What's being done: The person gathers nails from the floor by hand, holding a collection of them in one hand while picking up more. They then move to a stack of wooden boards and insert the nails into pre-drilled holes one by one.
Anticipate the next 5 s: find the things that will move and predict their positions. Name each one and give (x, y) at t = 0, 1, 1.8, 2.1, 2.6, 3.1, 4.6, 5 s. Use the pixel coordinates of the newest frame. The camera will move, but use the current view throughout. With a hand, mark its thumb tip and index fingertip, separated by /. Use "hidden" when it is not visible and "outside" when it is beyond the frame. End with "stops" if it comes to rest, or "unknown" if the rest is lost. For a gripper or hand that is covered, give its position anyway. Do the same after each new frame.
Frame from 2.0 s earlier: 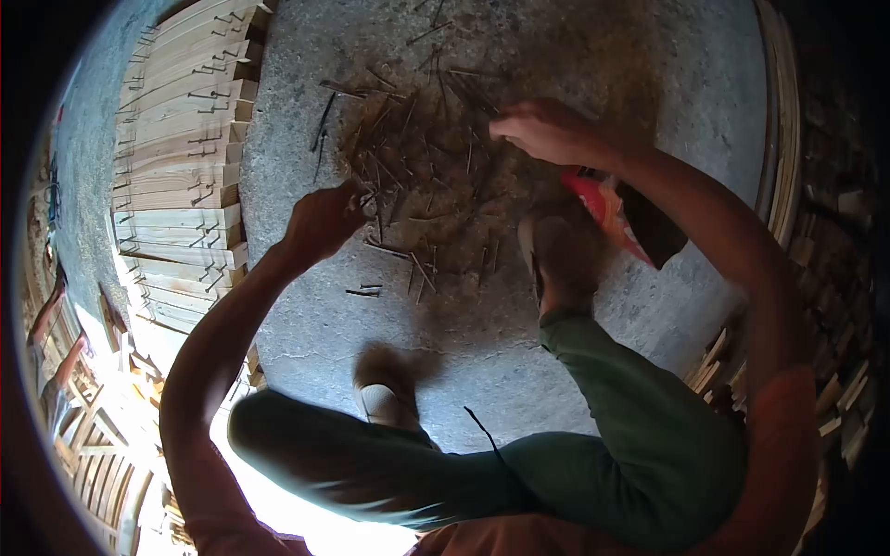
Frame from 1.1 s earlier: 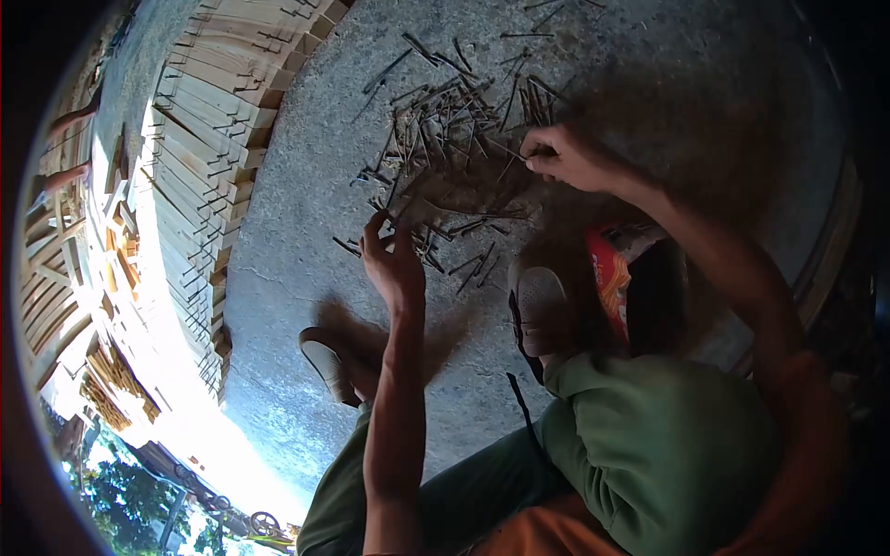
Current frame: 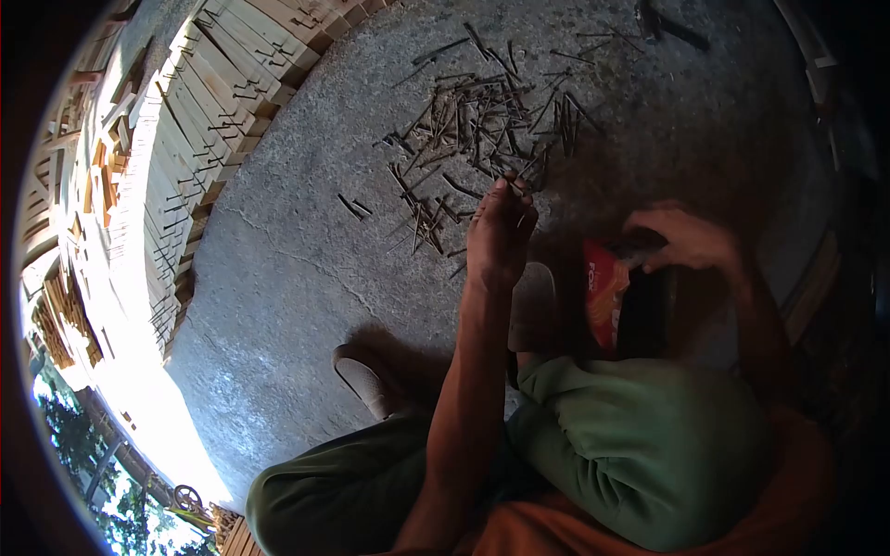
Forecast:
red cardboard box: (626, 295) (661, 219) (661, 219) (661, 219) (661, 219) (661, 219) (669, 221) (709, 199)
small bunch of nails: (512, 190) (426, 218) (499, 229) (508, 230) (481, 246) (485, 248) (459, 171) (401, 168)
left hand: (499, 184)/(509, 178) (425, 213)/(433, 207) (505, 233)/(514, 227) (513, 240)/(515, 227) (506, 263)/(499, 245) (486, 240)/(493, 228) (482, 171)/(488, 176) (417, 164)/(416, 170)
right hand: (645, 269)/(631, 232) (453, 188)/(442, 174) (534, 255)/(533, 248) (534, 270)/(529, 256) (544, 200)/(544, 193) (580, 142)/(587, 134) (691, 167)/(721, 155) (745, 203)/(752, 198)

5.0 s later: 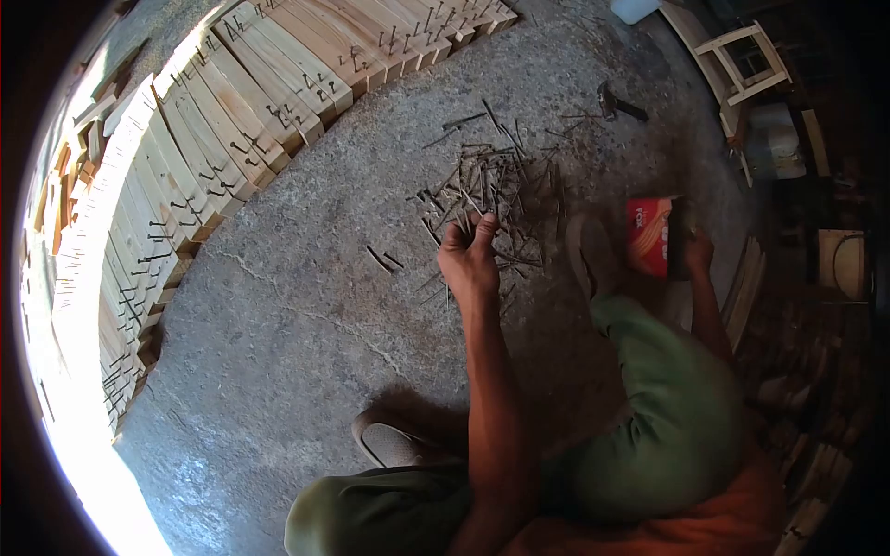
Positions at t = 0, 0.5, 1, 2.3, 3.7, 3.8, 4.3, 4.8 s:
red cardboard box: (656, 236) (669, 218) (669, 218) (669, 218) (669, 218) (669, 218) hidden hidden
small bunch of nails: (470, 215) (405, 149) (475, 90) (484, 104) (540, 43) (534, 52) (547, 39) (558, 50)
left hand: (488, 212)/(484, 218) (419, 142)/(402, 143) (489, 101)/(491, 94) (499, 108)/(486, 106) (550, 40)/(544, 41) (546, 50)/(540, 53) (559, 40)/(552, 46) (569, 50)/(562, 57)
right hand: (687, 231)/(691, 226) (679, 143)/(682, 139) (626, 112)/(619, 100) (643, 115)/(645, 104) (600, 8)/(599, 9) (593, 8)/(589, 7) outside outside

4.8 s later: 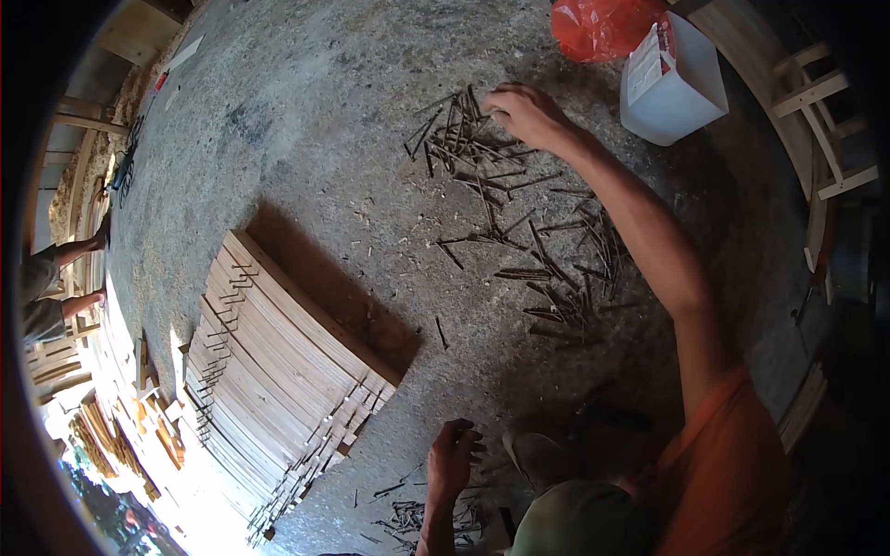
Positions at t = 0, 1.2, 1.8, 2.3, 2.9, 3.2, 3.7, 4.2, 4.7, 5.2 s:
bunch of rusty nails: hidden (461, 99) (442, 106) (484, 95) (464, 113) (468, 99) (442, 132) (477, 101) (423, 141) (442, 143)
right hand: (496, 120)/(491, 114) (467, 89)/(470, 88) (441, 109)/(448, 107) (466, 76)/(467, 77) (463, 115)/(460, 115) (465, 98)/(464, 99) (453, 139)/(440, 134) (465, 95)/(463, 93) (424, 156)/(433, 145) (431, 133)/(428, 138)

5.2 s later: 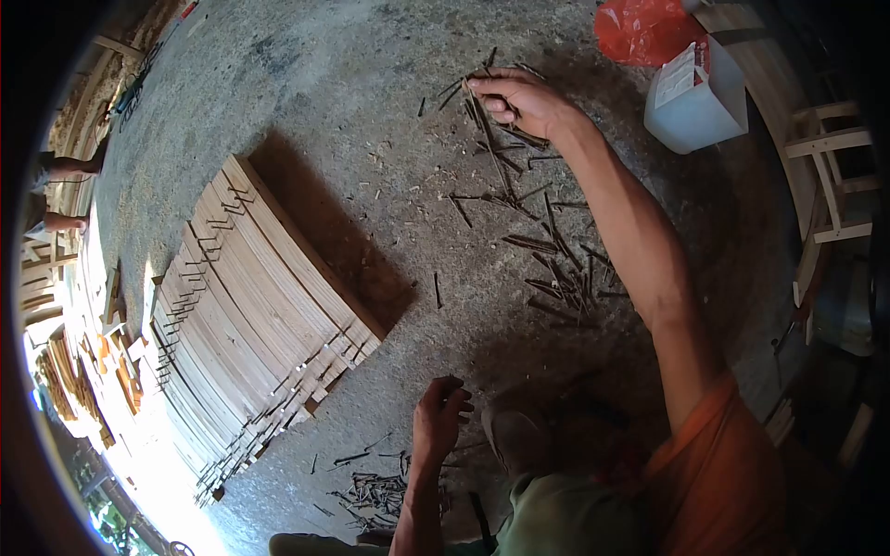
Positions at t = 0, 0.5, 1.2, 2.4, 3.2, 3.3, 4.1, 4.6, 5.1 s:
bunch of rusty nails: (480, 96) (515, 81) (503, 91) (520, 85) (551, 77) (552, 76) (559, 75) (540, 75) (547, 72)
right hand: (472, 84)/(467, 89) (505, 65)/(494, 71) (494, 90)/(497, 93) (517, 95)/(523, 90) (547, 67)/(537, 68) (548, 69)/(535, 67) (554, 70)/(564, 66) (531, 75)/(542, 72) (540, 70)/(536, 72)

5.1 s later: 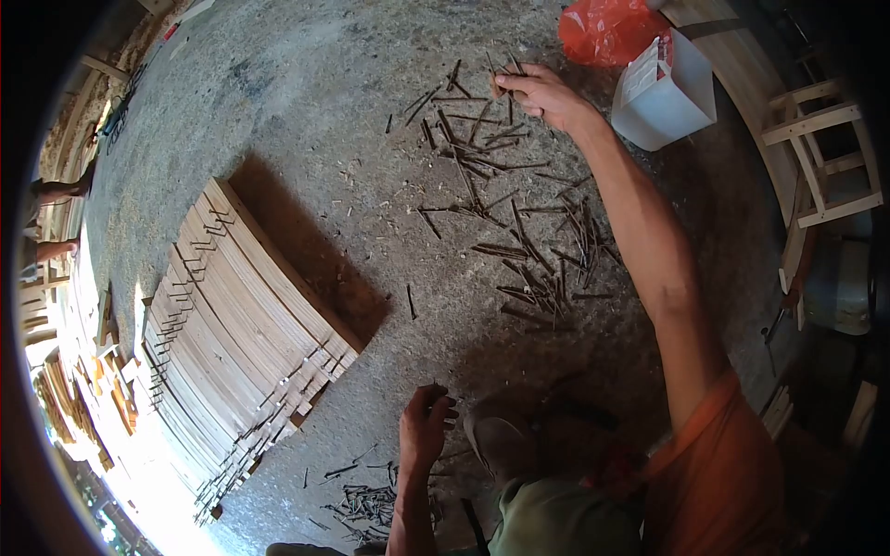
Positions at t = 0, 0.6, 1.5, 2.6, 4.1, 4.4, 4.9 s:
small bunch of nails: (432, 395) (427, 401) (425, 402) (426, 407) (432, 411) stops
bunch of rusty nails: (506, 81) (504, 127) (522, 153) (483, 140) (516, 165) (608, 128) (554, 183)
left hand: (445, 401)/(445, 392) (440, 405)/(440, 396) (438, 406)/(439, 398) (440, 413)/(440, 404) (446, 416)/(445, 407) stops
right hand: (499, 79)/(495, 82) (502, 136)/(501, 121) (520, 169)/(524, 163) (473, 149)/(484, 144) (499, 159)/(501, 166) (598, 106)/(580, 113) (542, 186)/(555, 178)

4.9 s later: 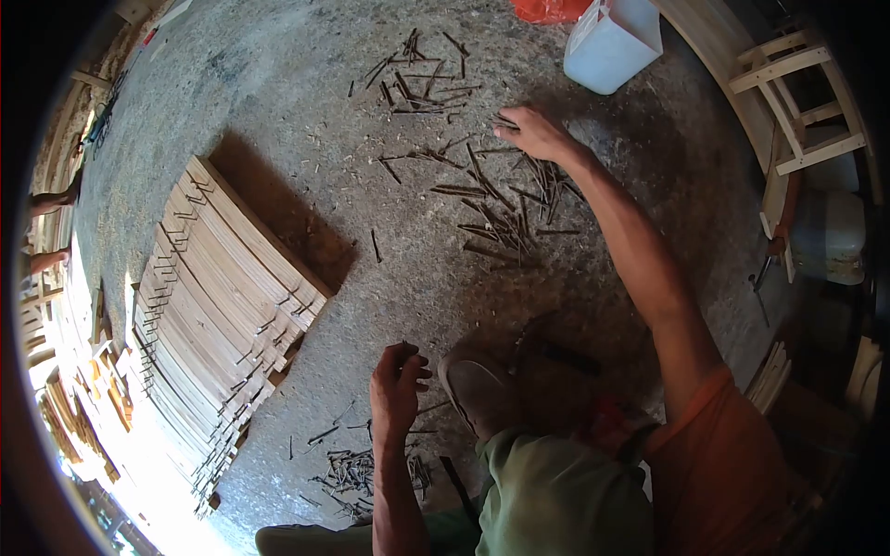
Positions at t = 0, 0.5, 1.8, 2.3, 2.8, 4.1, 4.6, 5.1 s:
small bunch of nails: (402, 354) (407, 354) (371, 382) (370, 384) (370, 385) (375, 380) (377, 380) hidden
bunch of rusty nails: (506, 124) (480, 155) (527, 180) (530, 214) (527, 216) (499, 236) (583, 177) (570, 170)
left hand: (415, 358)/(416, 350) (420, 359)/(421, 350) (383, 387)/(386, 376) (381, 390)/(385, 377) (382, 390)/(385, 377) (387, 384)/(389, 372) (388, 383)/(390, 372) unknown
right hand: (494, 126)/(507, 120) (474, 164)/(494, 161) (505, 198)/(526, 189) (521, 215)/(525, 210) (515, 217)/(521, 217) (499, 227)/(490, 230) (566, 176)/(575, 178) (558, 174)/(560, 176)

